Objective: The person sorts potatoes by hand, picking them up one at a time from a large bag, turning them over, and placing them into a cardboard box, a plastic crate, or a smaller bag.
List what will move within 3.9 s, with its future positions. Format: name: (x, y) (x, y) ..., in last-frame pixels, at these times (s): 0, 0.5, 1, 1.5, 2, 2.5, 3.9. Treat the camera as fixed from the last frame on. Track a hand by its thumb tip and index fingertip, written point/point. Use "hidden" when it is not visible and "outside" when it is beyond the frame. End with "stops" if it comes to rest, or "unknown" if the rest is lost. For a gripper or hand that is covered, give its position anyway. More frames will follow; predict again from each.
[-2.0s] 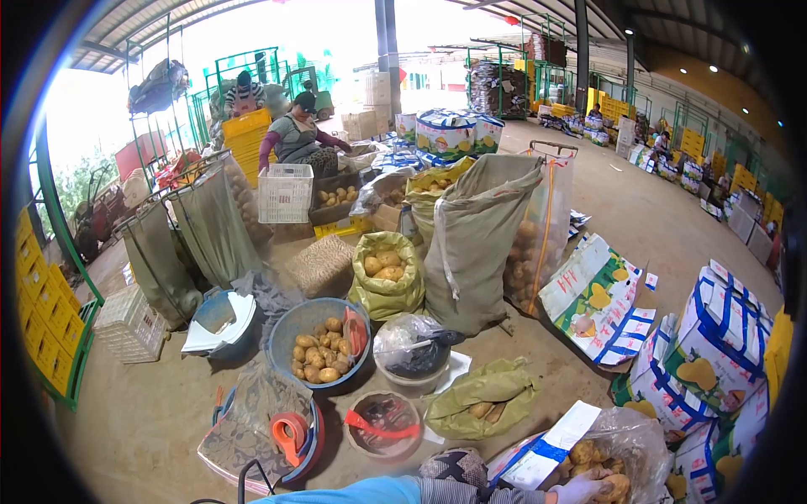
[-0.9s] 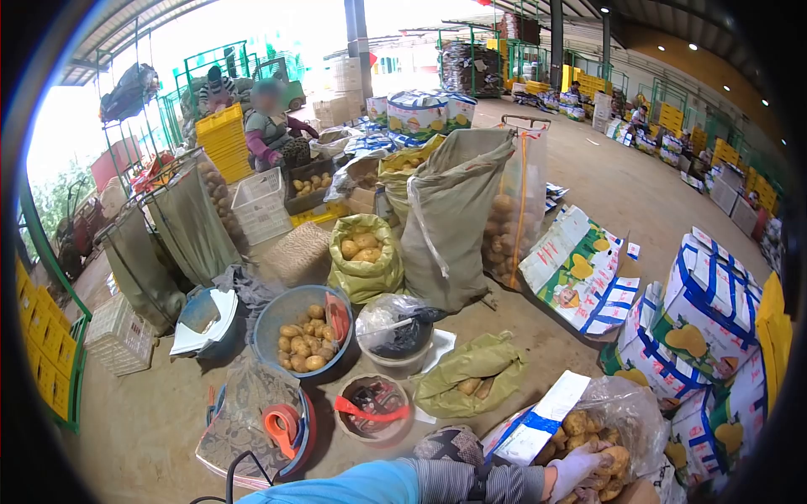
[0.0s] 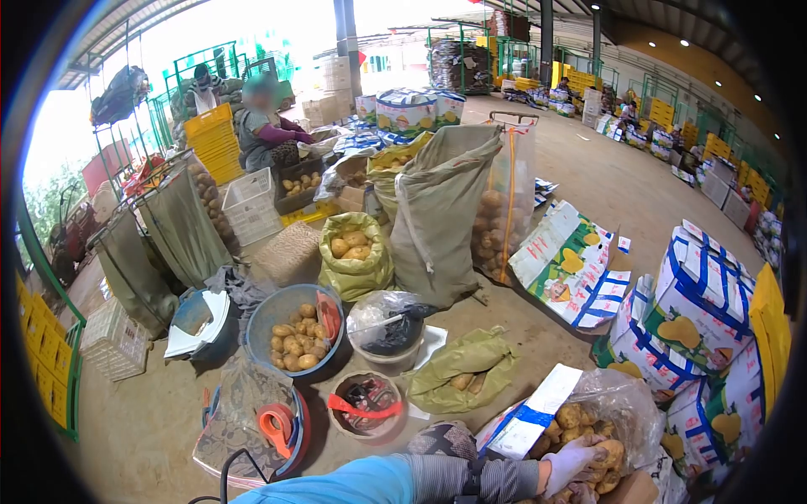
left hand: (605, 450)/(608, 445) (605, 451)/(607, 441) (603, 490)/(614, 485) (580, 472)/(578, 476) (569, 494)/(565, 496) (613, 477)/(613, 483) (606, 428)/(607, 430)
right hand: outside/(580, 483) (568, 501)/(582, 484) (593, 503)/(631, 479) unknown

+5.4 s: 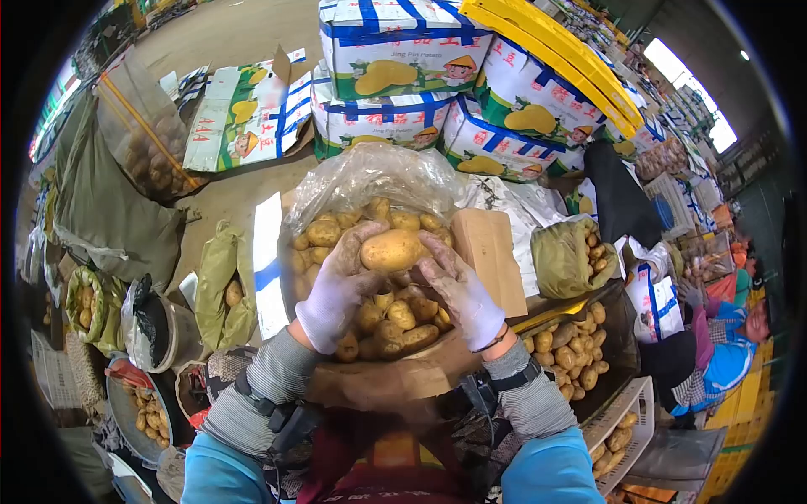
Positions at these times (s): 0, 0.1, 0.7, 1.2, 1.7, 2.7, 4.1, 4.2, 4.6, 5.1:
oval yellow potato: (392, 251) (403, 259) (393, 259) (400, 278) (458, 263) hidden hidden hidden hidden hidden
round yellow potato: hidden hidden hidden hidden hidden hidden (408, 285) (405, 284) (375, 267) (369, 266)
left hand: (386, 281)/(388, 231) (392, 286)/(397, 235) (372, 267)/(389, 245) (370, 268)/(393, 271) (359, 240)/(398, 269) (255, 210)/(290, 212) (397, 283)/(416, 267) (389, 274)/(413, 265) (353, 262)/(384, 245) (372, 284)/(382, 250)
right hand: (418, 275)/(421, 242) (415, 276)/(420, 236) (436, 250)/(427, 239) (421, 252)/(423, 226) (467, 234)/(451, 230) (380, 219)/(394, 218) (416, 265)/(421, 241) (430, 247)/(429, 229) (493, 223)/(537, 189) (516, 223)/(558, 191)

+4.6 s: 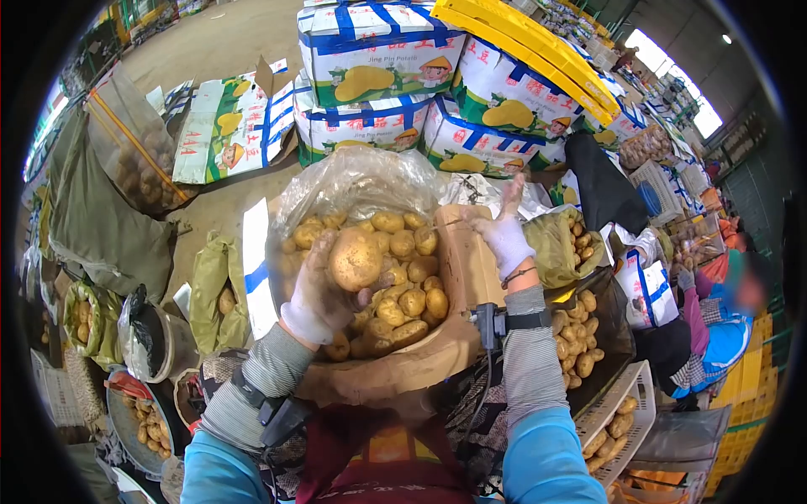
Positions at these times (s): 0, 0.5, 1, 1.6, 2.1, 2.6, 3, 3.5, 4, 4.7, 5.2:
round yellow potato: (354, 258) (349, 257) (347, 258) (470, 267) hidden hidden hidden hidden hidden hidden hidden
large oblong potato: hidden hidden hidden hidden hidden hidden (357, 251) (391, 270) (377, 256) (371, 263) (356, 249)
left hand: (333, 254)/(363, 238) (351, 273)/(360, 242) (336, 259)/(367, 247) (371, 263)/(393, 272) (290, 238)/(317, 243) (239, 220)/(267, 215) (277, 228)/(298, 223) (376, 261)/(379, 245) (353, 262)/(365, 240) (341, 247)/(372, 248) (316, 231)/(364, 236)
right hand: (469, 213)/(511, 178) (492, 212)/(532, 179) (493, 210)/(495, 193) (460, 291)/(469, 252) (590, 313)/(590, 309) (338, 270)/(358, 242) (351, 248)/(362, 230) (416, 257)/(413, 240) (391, 247)/(405, 215) (396, 242)/(397, 224) (437, 236)/(447, 208)

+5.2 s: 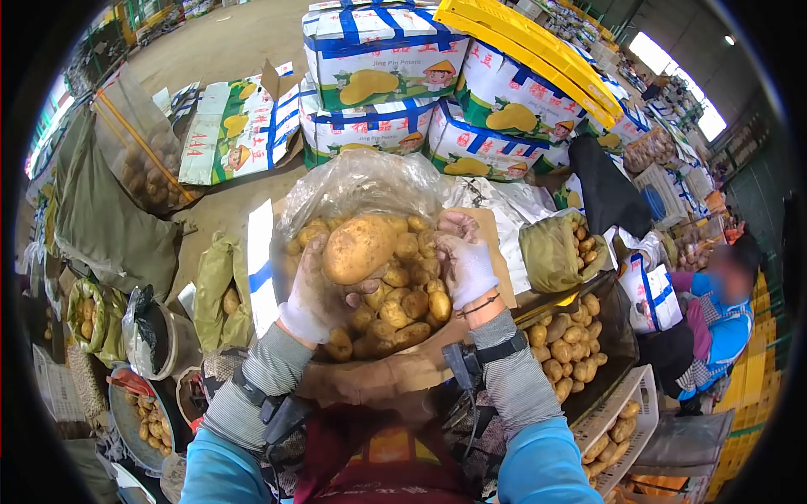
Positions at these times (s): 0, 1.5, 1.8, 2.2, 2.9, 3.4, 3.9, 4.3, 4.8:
large oblong potato: (358, 249) (582, 334) hidden hidden hidden hidden hidden hidden hidden
speckled yellow potato: hidden hidden hidden hidden (366, 227) (403, 262) (382, 277) (391, 268) (363, 248)
left hand: (319, 231)/(366, 237) (349, 247)/(377, 227) (296, 226)/(331, 204) (211, 210)/(249, 189) (340, 245)/(330, 222) (401, 292)/(388, 241) (367, 254)/(365, 247) (398, 299)/(392, 235) (352, 246)/(357, 236)
right hand: (438, 238)/(449, 210) (595, 324)/(590, 318) (588, 302)/(586, 304) (357, 237)/(359, 214) (368, 240)/(363, 211) (415, 240)/(411, 233) (395, 252)/(388, 243) (401, 243)/(376, 243) (370, 267)/(385, 234)

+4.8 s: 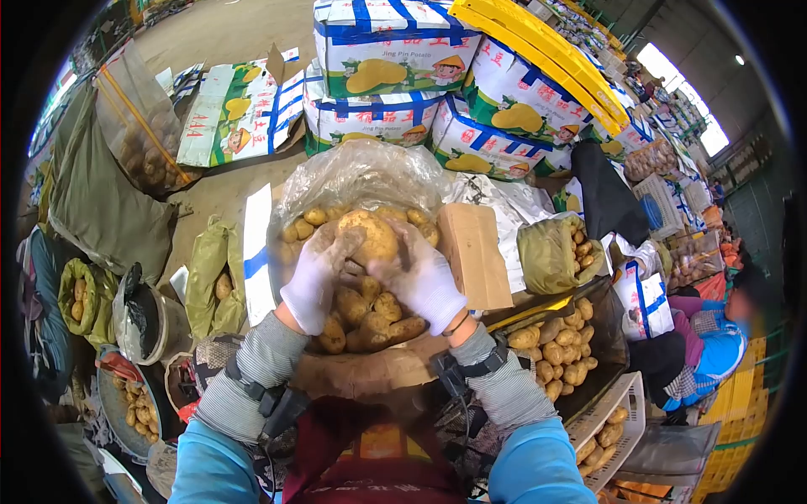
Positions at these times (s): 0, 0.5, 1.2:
speckled yellow potato: (367, 238) (568, 301) hidden
left hand: (356, 236)/(360, 225) (286, 223)/(287, 205) (230, 224)/(229, 206)
right hand: (374, 258)/(389, 225) (568, 312)/(570, 290) (349, 267)/(361, 248)

